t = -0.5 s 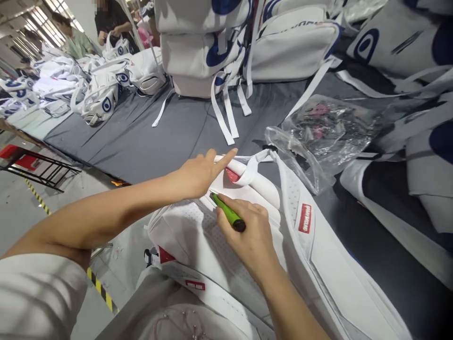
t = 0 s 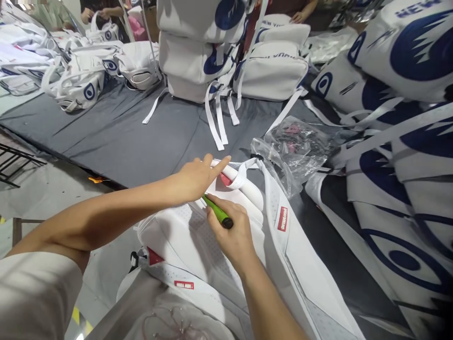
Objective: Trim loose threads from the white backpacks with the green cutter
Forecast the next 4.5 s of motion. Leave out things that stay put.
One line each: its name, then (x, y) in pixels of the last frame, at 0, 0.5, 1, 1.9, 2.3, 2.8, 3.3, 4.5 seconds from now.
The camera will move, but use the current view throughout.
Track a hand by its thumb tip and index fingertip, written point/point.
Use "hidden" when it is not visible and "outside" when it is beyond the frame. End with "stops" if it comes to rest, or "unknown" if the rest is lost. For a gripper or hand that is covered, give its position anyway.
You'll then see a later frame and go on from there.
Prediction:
green thread cutter: (217, 212) (219, 210) (220, 213) (216, 210) (215, 209) (230, 203) hidden hidden
right hand: (210, 208)/(205, 198) (209, 208)/(203, 196) (212, 211)/(203, 197) (209, 209)/(202, 196) (208, 209)/(200, 196) (224, 198)/(215, 198) (284, 180)/(277, 172) (291, 171)/(287, 166)

